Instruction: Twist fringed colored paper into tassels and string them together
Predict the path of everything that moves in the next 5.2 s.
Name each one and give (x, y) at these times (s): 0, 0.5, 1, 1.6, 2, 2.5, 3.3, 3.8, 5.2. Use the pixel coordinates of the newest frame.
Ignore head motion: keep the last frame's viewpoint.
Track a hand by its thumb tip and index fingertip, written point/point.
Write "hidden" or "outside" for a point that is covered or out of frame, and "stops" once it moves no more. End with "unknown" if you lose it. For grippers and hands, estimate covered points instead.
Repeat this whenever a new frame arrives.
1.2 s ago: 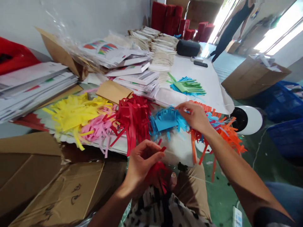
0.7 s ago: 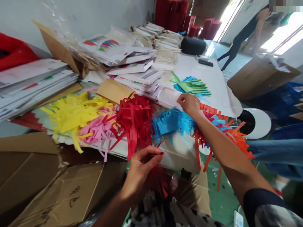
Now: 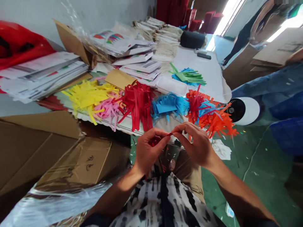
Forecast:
red paper tassel: (157, 145) (161, 151) (166, 158) (174, 156) (201, 105) (190, 104) stops
left hand: (170, 137)/(169, 137) (175, 143)/(175, 144) (180, 145)/(177, 145) (182, 142)/(181, 149) (173, 138)/(174, 135) (98, 103)/(97, 93) (93, 100)/(85, 94) (82, 93)/(76, 92) (110, 101)/(109, 102)
right hand: (175, 133)/(173, 135) (178, 139)/(177, 143) (182, 143)/(180, 143) (190, 137)/(187, 136) (223, 100)/(218, 97) (183, 116)/(179, 115) (126, 101)/(125, 97) (117, 101)/(118, 100) (177, 126)/(173, 121)

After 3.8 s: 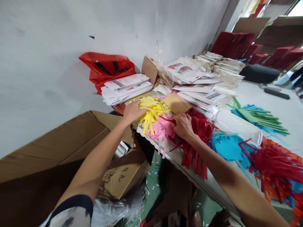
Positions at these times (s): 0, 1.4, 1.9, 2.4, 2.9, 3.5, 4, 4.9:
pink fringed paper sheet: hidden hidden hidden hidden hidden hidden (169, 130) (222, 105)
stack of pink fringed paper: (162, 129) (167, 129) (169, 133) (170, 131) (167, 131) (168, 132) (166, 133) (164, 128)
left hand: (148, 108)/(143, 106) (173, 125)/(170, 125) (173, 132)/(172, 131) (172, 133)/(172, 131) (167, 128)/(168, 126) (163, 127)/(163, 125) (160, 127)/(162, 122) (153, 124)/(156, 122)
right hand: (173, 123)/(172, 122) (270, 202)/(256, 187) unknown

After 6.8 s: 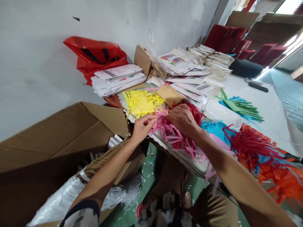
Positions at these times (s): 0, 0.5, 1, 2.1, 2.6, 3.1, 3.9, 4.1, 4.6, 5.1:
pink fringed paper sheet: (215, 151) (215, 151) (215, 151) (215, 151) (215, 151) (215, 151) (218, 156) (213, 157) (275, 167) (274, 168)
stack of pink fringed paper: (164, 124) (165, 125) (165, 126) (161, 121) (161, 123) (162, 120) (159, 116) stops
left hand: (157, 120)/(157, 119) (160, 120)/(157, 120) (163, 121)/(163, 120) (159, 110)/(161, 108) (158, 114)/(159, 113) (155, 115)/(156, 113) (151, 116)/(154, 107) (189, 130)/(191, 123) (264, 173)/(269, 148) (250, 157)/(253, 141)
right hand: (167, 116)/(168, 120) (169, 119)/(169, 120) (167, 120)/(167, 122) (168, 113)/(165, 116) (168, 112)/(163, 115) (174, 110)/(170, 112) (220, 149)/(226, 144) (217, 140)/(218, 139) outside outside

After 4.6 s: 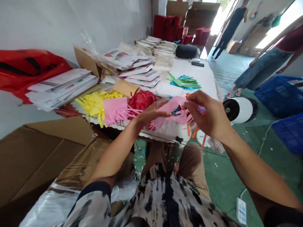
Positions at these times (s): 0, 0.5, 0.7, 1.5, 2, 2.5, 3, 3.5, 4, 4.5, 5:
pink fringed paper sheet: (173, 108) (185, 111) (191, 109) (176, 131) (175, 131) (172, 130) (171, 131) (172, 129) stops
left hand: (173, 115)/(178, 101) (173, 111)/(175, 101) (175, 110)/(178, 101) (169, 149)/(176, 132) (169, 141)/(175, 138) (166, 132)/(165, 134) (163, 129)/(161, 132) (165, 126)/(169, 123) (165, 132)/(173, 133) (162, 130)/(166, 129) (174, 144)/(177, 135)
right hand: (185, 105)/(185, 105) (206, 108)/(205, 109) (215, 102)/(211, 101) (182, 142)/(179, 141) (181, 144)/(180, 131) (181, 132)/(180, 134) (179, 129)/(182, 134) (179, 129)/(182, 133) (181, 140)/(176, 133) (183, 138)/(178, 136) (185, 138)/(181, 132)

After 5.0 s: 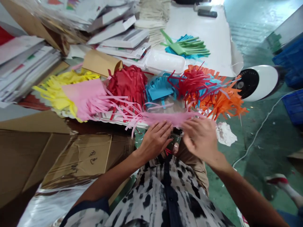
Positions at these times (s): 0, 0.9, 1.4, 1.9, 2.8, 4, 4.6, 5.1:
pink fringed paper sheet: (169, 119) (159, 125) (168, 125) (168, 125) (166, 123) (169, 129) stops
left hand: (171, 139)/(173, 127) (143, 134)/(150, 126) (162, 131)/(164, 130) (160, 121)/(154, 124) (142, 123)/(148, 126) (161, 133)/(166, 132) (157, 128)/(156, 128) (158, 125)/(157, 125)
right hand: (183, 132)/(178, 125) (177, 135)/(171, 128) (180, 133)/(175, 132) (180, 125)/(183, 128) (189, 133)/(182, 128) (176, 133)/(173, 130) (179, 130)/(179, 132) (180, 129)/(179, 128)

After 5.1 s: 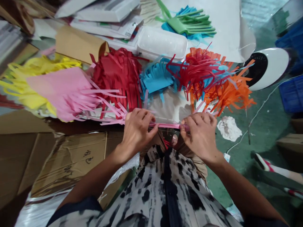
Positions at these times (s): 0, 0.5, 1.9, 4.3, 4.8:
pink fringed paper sheet: (169, 125) (176, 126) (170, 123) (185, 168) (183, 175)
left hand: (157, 123)/(156, 122) (161, 132)/(170, 129) (165, 124)/(163, 124) (185, 166)/(182, 168) (187, 160)/(174, 151)
right hand: (182, 126)/(181, 125) (200, 135)/(192, 127) (177, 124)/(176, 125) (185, 155)/(178, 152) (191, 153)/(184, 147)

